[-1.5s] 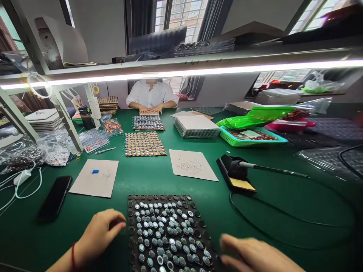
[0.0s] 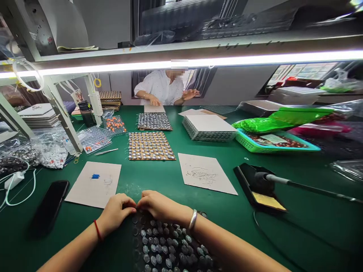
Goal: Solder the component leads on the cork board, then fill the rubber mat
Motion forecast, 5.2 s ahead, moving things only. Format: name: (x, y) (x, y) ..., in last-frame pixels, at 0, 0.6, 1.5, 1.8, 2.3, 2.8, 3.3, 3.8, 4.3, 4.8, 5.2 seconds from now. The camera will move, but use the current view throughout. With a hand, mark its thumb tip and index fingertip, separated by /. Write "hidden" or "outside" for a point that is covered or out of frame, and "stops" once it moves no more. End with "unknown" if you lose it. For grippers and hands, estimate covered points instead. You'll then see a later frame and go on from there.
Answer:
left hand: (134, 211)/(137, 210) (133, 211)/(134, 208) (151, 222)/(153, 220) (145, 230)/(147, 229) (145, 225)/(142, 225) (134, 215)/(133, 217) (144, 232)/(147, 232) (145, 233)/(143, 234) (143, 220)/(141, 220) (143, 231)/(145, 232) (141, 232)/(145, 233)
right hand: (145, 207)/(139, 211) (145, 209)/(138, 214) (162, 221)/(156, 223) (156, 228)/(153, 235) (158, 229)/(154, 234) (153, 213)/(151, 214) (158, 232)/(151, 235) (161, 243)/(156, 246) (159, 233)/(154, 236) (159, 232)/(153, 235) (162, 233)/(155, 236)

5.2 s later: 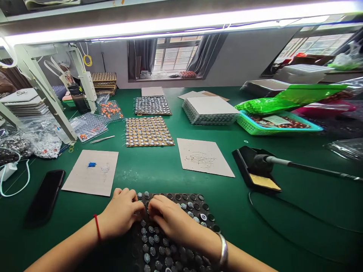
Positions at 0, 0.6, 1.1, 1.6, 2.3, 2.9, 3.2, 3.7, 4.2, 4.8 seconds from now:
small silver oval speaker: hidden (140, 207) (131, 204) stops
small silver oval speaker: hidden hidden hidden hidden hidden (151, 229) (132, 216) stops
left hand: (138, 216)/(142, 217) (138, 207)/(139, 209) (123, 205)/(123, 208) (141, 237)/(145, 238) (149, 237)/(144, 241) (147, 234)/(143, 238) (125, 217)/(126, 223) (128, 226)/(134, 222) (134, 223)/(135, 221) (144, 246)/(142, 252)
right hand: (158, 215)/(152, 219) (153, 224)/(141, 225) (131, 219)/(130, 219) (155, 237)/(154, 247) (162, 229)/(159, 233) (159, 227)/(153, 228) (148, 223)/(138, 226) (150, 222)/(143, 226) (154, 238)/(143, 246) (150, 244)/(150, 250)

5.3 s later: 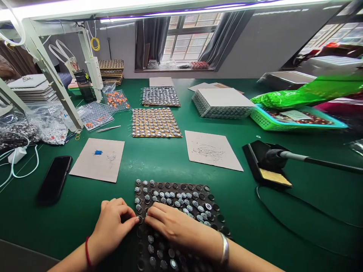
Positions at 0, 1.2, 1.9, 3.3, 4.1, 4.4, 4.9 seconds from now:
small silver oval speaker: (140, 219) (146, 216) (140, 219) hidden hidden hidden hidden
left hand: (137, 218)/(135, 222) (142, 215)/(142, 218) (136, 225)/(140, 226) (147, 223)/(149, 220) (158, 221)/(157, 219) (156, 220)/(156, 221) (157, 219)/(158, 219)
right hand: (152, 223)/(148, 226) (155, 218)/(151, 222) (152, 221)/(148, 224) (156, 208)/(150, 211) (166, 214)/(162, 215) (167, 215)/(163, 218) (170, 209)/(167, 211)

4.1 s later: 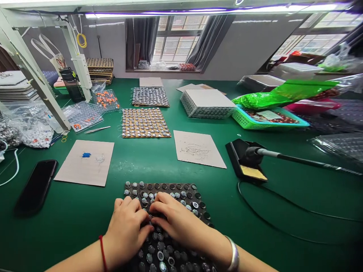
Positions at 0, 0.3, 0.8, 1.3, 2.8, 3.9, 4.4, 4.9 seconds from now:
small silver oval speaker: hidden hidden (156, 214) (128, 234) hidden hidden hidden (129, 236)
left hand: (148, 224)/(147, 223) (146, 224)/(146, 225) (147, 223)/(148, 222) (117, 227)/(121, 228) (136, 235)/(143, 239) (133, 246)/(142, 256) (136, 245)/(143, 256) (117, 250)/(122, 254)
right hand: (156, 216)/(151, 218) (156, 218)/(153, 221) (159, 211)/(156, 214) (136, 239)/(130, 246) (154, 237)/(146, 238) (159, 253)/(149, 261) (156, 257)/(152, 264) (138, 259)/(132, 263)

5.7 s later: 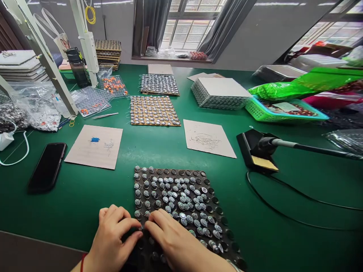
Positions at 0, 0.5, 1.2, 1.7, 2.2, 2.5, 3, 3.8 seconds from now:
left hand: (134, 228)/(141, 228) (134, 227)/(140, 230) (136, 227)/(140, 232) (135, 228)/(139, 232) (135, 226)/(138, 232) (136, 228)/(140, 232) (143, 236)/(145, 237) (135, 230)/(139, 234)
right hand: (161, 239)/(148, 239) (152, 235)/(155, 237) (159, 232)/(152, 241) (157, 234)/(154, 244) (148, 229)/(147, 236) (153, 231)/(149, 237) (150, 239)/(143, 239) (154, 229)/(149, 235)

